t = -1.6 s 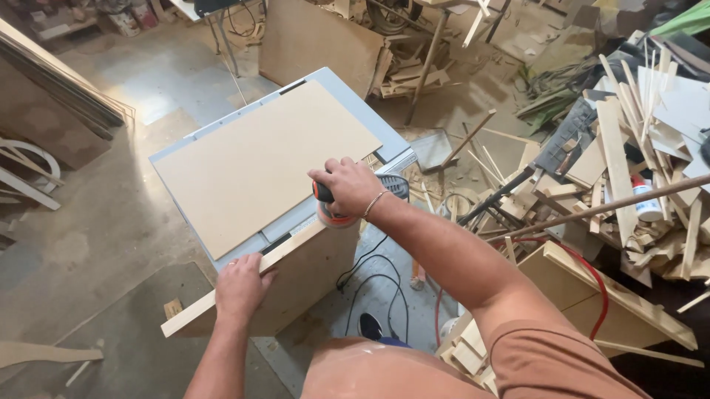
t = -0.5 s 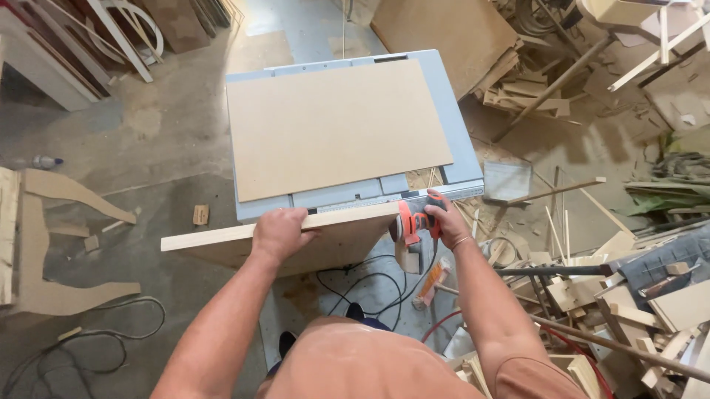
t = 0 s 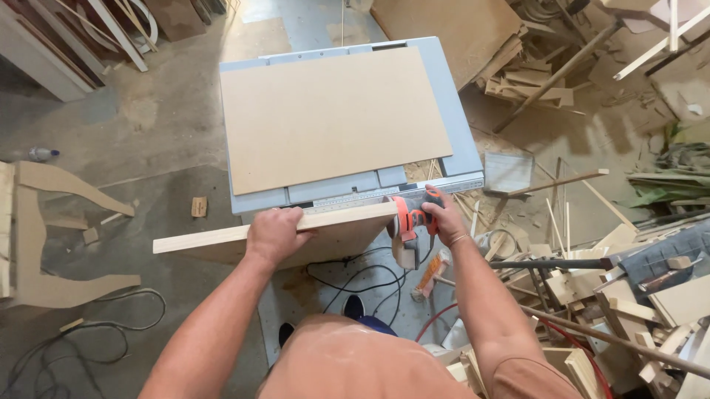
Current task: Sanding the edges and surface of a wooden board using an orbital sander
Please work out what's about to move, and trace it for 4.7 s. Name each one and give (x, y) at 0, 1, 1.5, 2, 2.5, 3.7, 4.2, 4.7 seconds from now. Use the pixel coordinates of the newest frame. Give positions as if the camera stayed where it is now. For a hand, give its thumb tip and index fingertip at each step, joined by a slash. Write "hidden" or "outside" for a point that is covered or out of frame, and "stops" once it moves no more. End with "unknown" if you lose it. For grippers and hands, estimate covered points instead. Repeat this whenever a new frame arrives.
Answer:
orange and grey orbital sander: (412, 215) (424, 219) (425, 218) (417, 225) (416, 228) (426, 218) (425, 219) (411, 234)
left hand: (311, 236)/(294, 224) (315, 251)/(297, 241) (314, 252)/(299, 237) (315, 253)/(297, 240) (315, 250)/(298, 238) (316, 248)/(299, 235) (315, 252)/(298, 239) (317, 259)/(297, 250)
right hand: (422, 203)/(427, 183) (436, 213)/(443, 187) (439, 212)/(444, 186) (427, 216)/(431, 195) (427, 219)/(431, 199) (441, 215)/(445, 189) (440, 214)/(443, 190) (420, 224)/(424, 206)

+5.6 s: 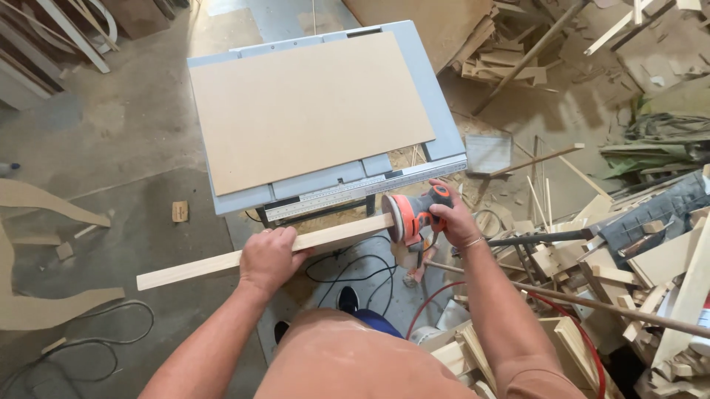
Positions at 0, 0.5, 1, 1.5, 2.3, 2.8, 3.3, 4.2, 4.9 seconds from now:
orange and grey orbital sander: (415, 214) (418, 216) (418, 213) (417, 211) (399, 220) (400, 218) (410, 211) (415, 207) (416, 204)
right hand: (430, 209)/(432, 180) (435, 210)/(438, 182) (433, 208)/(436, 177) (433, 204)/(436, 174) (415, 215)/(411, 194) (415, 212)/(413, 192) (424, 207)/(427, 179) (430, 204)/(432, 176) (432, 202)/(434, 171)

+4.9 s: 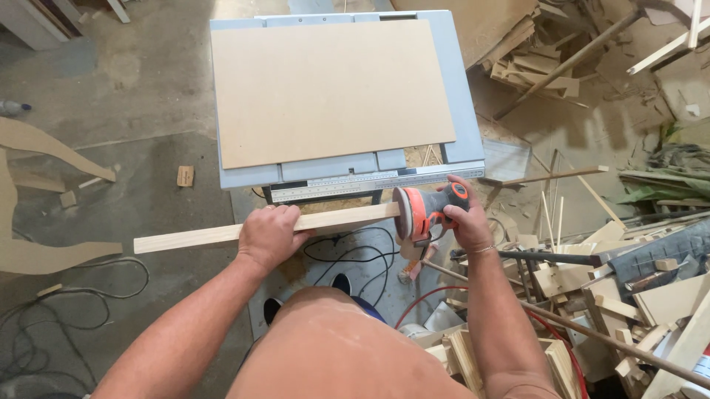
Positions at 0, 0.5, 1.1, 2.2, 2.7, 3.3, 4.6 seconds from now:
orange and grey orbital sander: (427, 208) (416, 211) (404, 223) (422, 214) (427, 210) (371, 226) (386, 210)
thick plywood board: (295, 223) (297, 228) (304, 230) (300, 231) (295, 230) (249, 250) (277, 237)
left hand: (311, 236)/(291, 223) (313, 240)/(289, 232) (308, 238)/(285, 231) (311, 239)/(285, 234) (307, 242)/(289, 231) (304, 247)/(290, 235) (245, 243)/(215, 236)
right hand: (444, 210)/(451, 177) (431, 206)/(438, 179) (419, 216)/(416, 199) (441, 213)/(441, 183) (442, 210)/(450, 173) (369, 238)/(366, 194) (376, 209)/(394, 173)

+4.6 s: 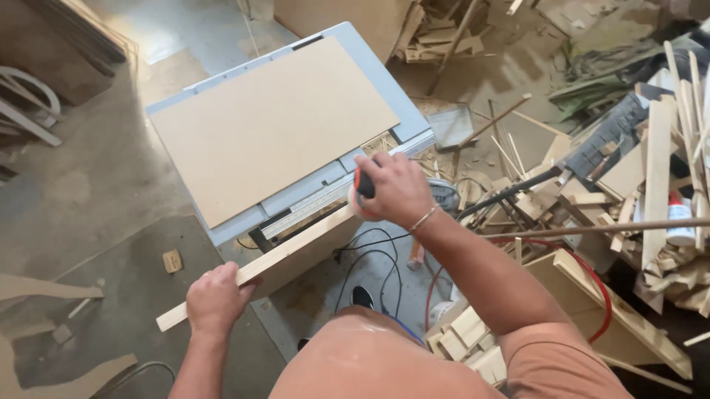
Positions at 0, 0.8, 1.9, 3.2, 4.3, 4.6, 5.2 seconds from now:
orange and grey orbital sander: (365, 193) (271, 249) (236, 281) (118, 365) (114, 371) (133, 352) (125, 351)
thick plywood board: (284, 264) (254, 277) (231, 300) (220, 329) (226, 326) (219, 325) (215, 325)
left hand: (258, 282)/(229, 286) (255, 280)/(231, 282) (203, 324)/(180, 310) (204, 320)/(187, 312) (207, 318)/(195, 312) (196, 329)/(189, 319) (203, 316)/(189, 311)
right hand: (356, 195)/(358, 162) (264, 271)/(243, 231) (255, 288)/(214, 253) (149, 360)/(70, 347) (139, 364)/(71, 356) (161, 347)/(93, 340) (150, 350)/(89, 329)

